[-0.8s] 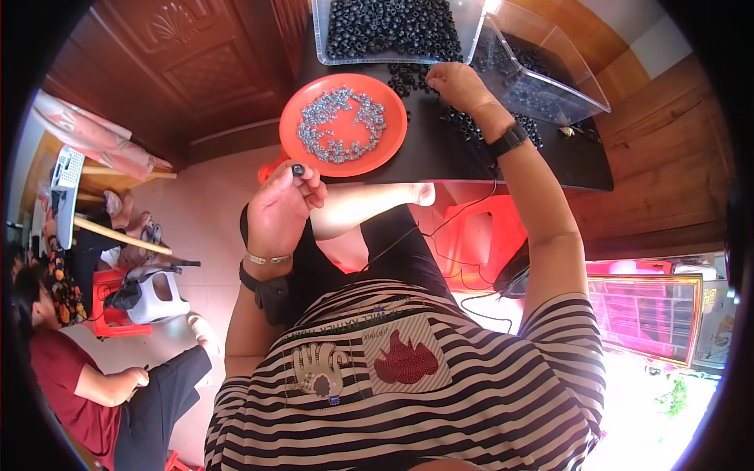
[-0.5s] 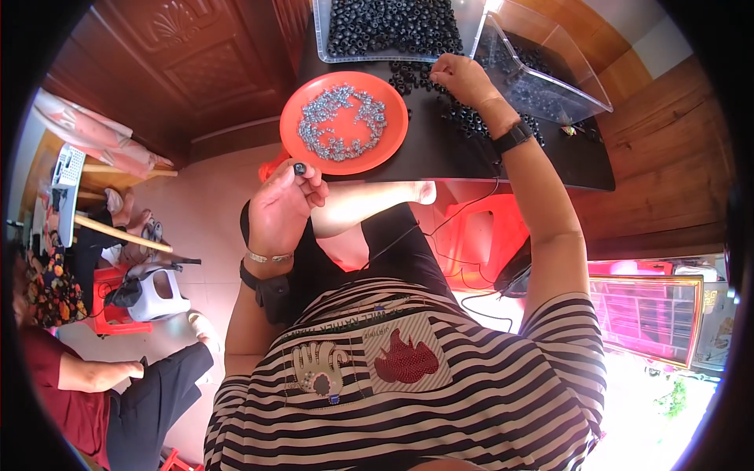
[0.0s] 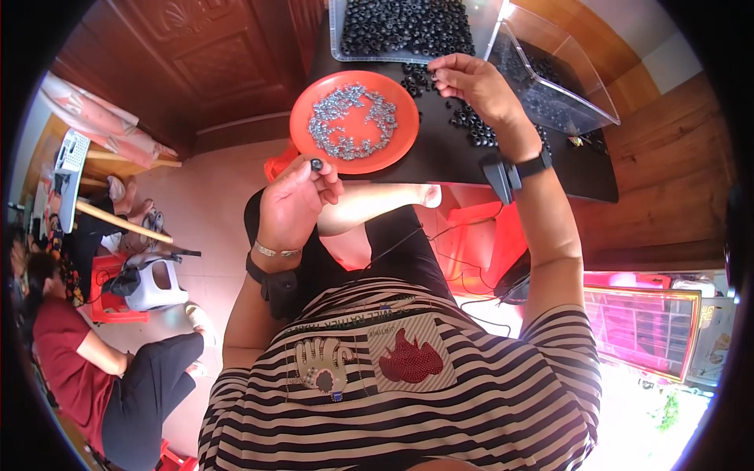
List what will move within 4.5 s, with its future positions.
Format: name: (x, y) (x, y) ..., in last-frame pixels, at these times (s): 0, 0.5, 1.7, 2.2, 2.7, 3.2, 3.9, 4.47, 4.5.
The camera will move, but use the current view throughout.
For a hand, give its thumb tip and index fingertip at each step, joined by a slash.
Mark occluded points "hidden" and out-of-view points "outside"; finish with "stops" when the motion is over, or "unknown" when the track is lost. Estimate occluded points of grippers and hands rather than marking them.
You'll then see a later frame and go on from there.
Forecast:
small black plastic cap with metal insert: (316, 165) (319, 165) (334, 170) (335, 179) (336, 178) (348, 176) (350, 236) (347, 262) (342, 262)
small black plastic piece: (434, 78) (364, 127) (339, 167) (340, 174) (339, 173) hidden hidden hidden hidden
left hand: (301, 165)/(322, 170) (303, 166)/(325, 171) (316, 168)/(339, 165) (320, 177)/(340, 176) (323, 176)/(344, 176) (335, 174)/(352, 176) (337, 234)/(357, 237) (337, 260)/(360, 261) (333, 262)/(355, 262)
right hand: (439, 74)/(430, 69) (372, 123)/(355, 117) (341, 179)/(340, 163) (347, 177)/(347, 174) (346, 177)/(344, 170) (355, 171)/(349, 162) (358, 235)/(348, 228) (356, 267)/(345, 259) (353, 266)/(341, 259)

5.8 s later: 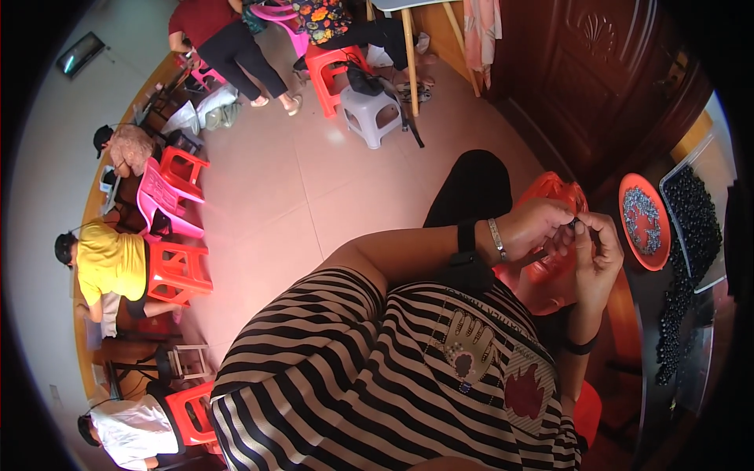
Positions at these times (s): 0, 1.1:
small black plastic cap with metal insert: (574, 223) (647, 224)
left hand: (569, 215)/(571, 229) (642, 209)/(648, 229)
right hand: (580, 225)/(580, 218) (657, 228)/(657, 219)

